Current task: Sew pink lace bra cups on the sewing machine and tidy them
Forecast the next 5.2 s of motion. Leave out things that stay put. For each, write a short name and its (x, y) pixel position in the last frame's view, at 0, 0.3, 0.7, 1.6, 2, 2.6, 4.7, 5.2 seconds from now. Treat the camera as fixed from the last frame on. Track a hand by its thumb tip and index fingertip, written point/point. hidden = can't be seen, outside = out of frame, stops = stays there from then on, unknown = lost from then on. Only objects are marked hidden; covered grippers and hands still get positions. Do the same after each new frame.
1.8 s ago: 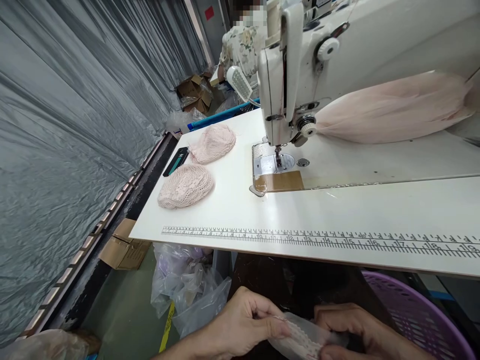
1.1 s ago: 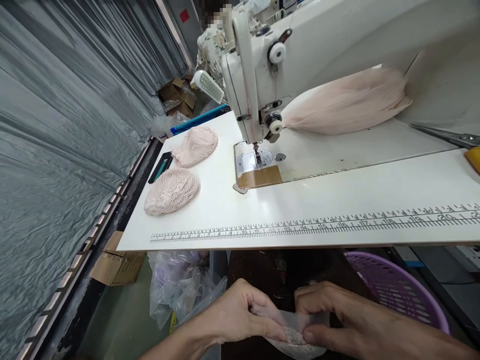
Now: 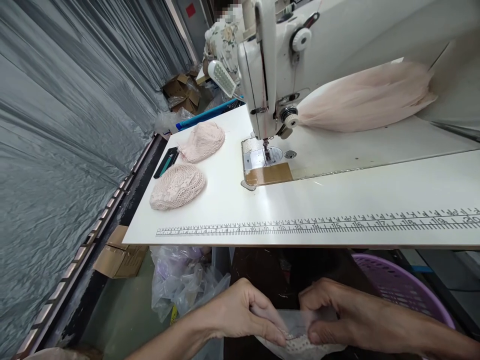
pink lace bra cup with sheer mesh lining: (297, 336) (295, 332) (293, 332) (254, 284) (261, 304) (273, 337) (288, 338) (283, 337)
left hand: (293, 346)/(291, 333) (295, 346)/(290, 332) (289, 330)/(289, 326) (256, 264)/(249, 271) (258, 327)/(238, 259) (271, 337)/(272, 340) (290, 358)/(285, 349) (289, 354)/(284, 344)
right hand: (312, 338)/(315, 347) (315, 349)/(312, 349) (309, 356)/(321, 349) unknown

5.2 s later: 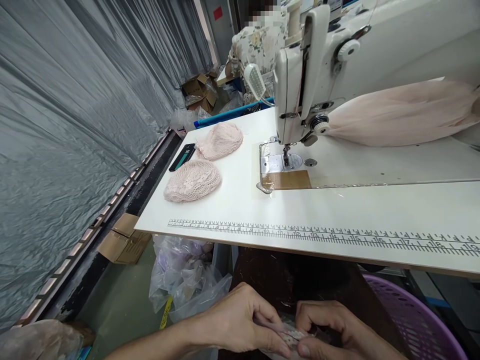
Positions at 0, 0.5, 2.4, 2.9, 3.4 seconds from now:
left hand: (297, 356)/(290, 347) outside/(290, 348) (262, 352)/(276, 343) outside/(287, 340) (268, 355)/(283, 346)
right hand: (295, 342)/(313, 354) (293, 332)/(315, 349) unknown

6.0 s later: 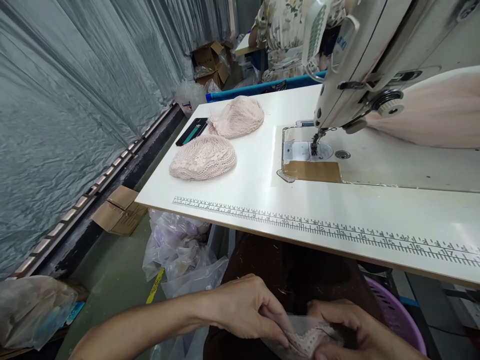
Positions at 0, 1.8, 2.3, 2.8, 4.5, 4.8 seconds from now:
pink lace bra cup with sheer mesh lining: (306, 337) (327, 340) (317, 337) (320, 329) (323, 335) (322, 343)
left hand: (292, 352)/(300, 340) outside/(307, 349) outside/(306, 346) (314, 356)/(307, 340) (294, 350)/(300, 335) outside/(307, 340)

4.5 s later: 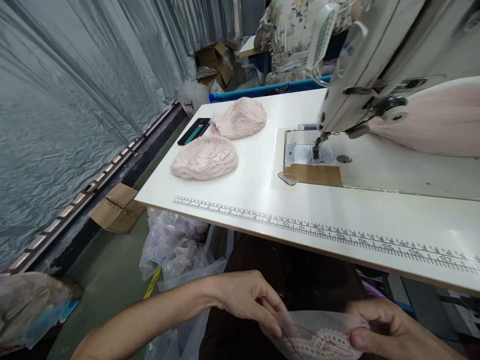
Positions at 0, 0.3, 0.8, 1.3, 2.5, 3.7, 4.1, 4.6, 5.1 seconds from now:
pink lace bra cup with sheer mesh lining: (321, 338) (320, 346) (319, 345) (318, 352) (316, 345) (317, 346) (318, 349) (315, 346) (315, 344)
left hand: (292, 354)/(298, 338) outside/(305, 343) outside/(309, 347) outside/(309, 349) outside/(307, 354) outside/(305, 349) outside/(309, 354) (301, 343)/(304, 338) outside/(301, 341)
right hand: (342, 331)/(357, 354) (331, 348)/outside (327, 351)/outside (325, 355)/outside (329, 356)/(324, 349) (333, 354)/(326, 359) (339, 349)/outside (333, 331)/(328, 353) (335, 333)/(332, 354)

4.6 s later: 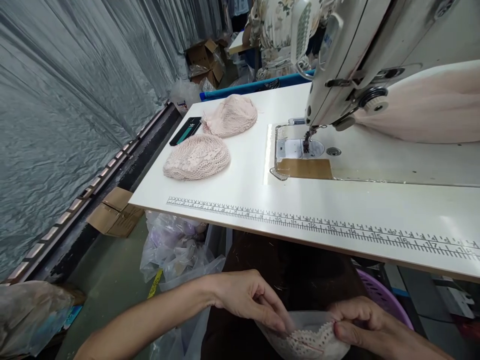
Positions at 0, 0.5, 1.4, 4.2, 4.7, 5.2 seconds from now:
pink lace bra cup with sheer mesh lining: (309, 337) (309, 335) (310, 332) (348, 301) (360, 330) (397, 227)
left hand: (293, 335)/(299, 330) (285, 355)/(296, 333) (307, 332)/(308, 324) (358, 283)/(327, 286) (385, 341)/(346, 331) (366, 225)/(320, 232)

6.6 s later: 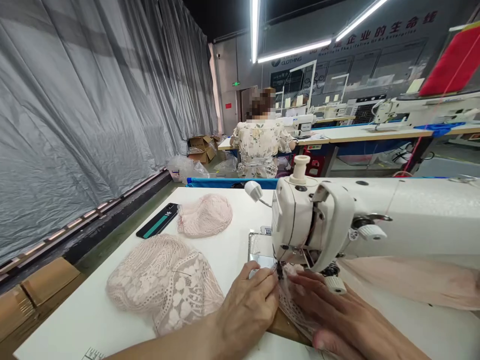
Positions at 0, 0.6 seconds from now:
pink lace bra cup with sheer mesh lining: (294, 300) (301, 291)
left hand: (276, 291)/(278, 297) (279, 300)/(283, 308)
right hand: (307, 337)/(290, 300) (312, 336)/(288, 326)

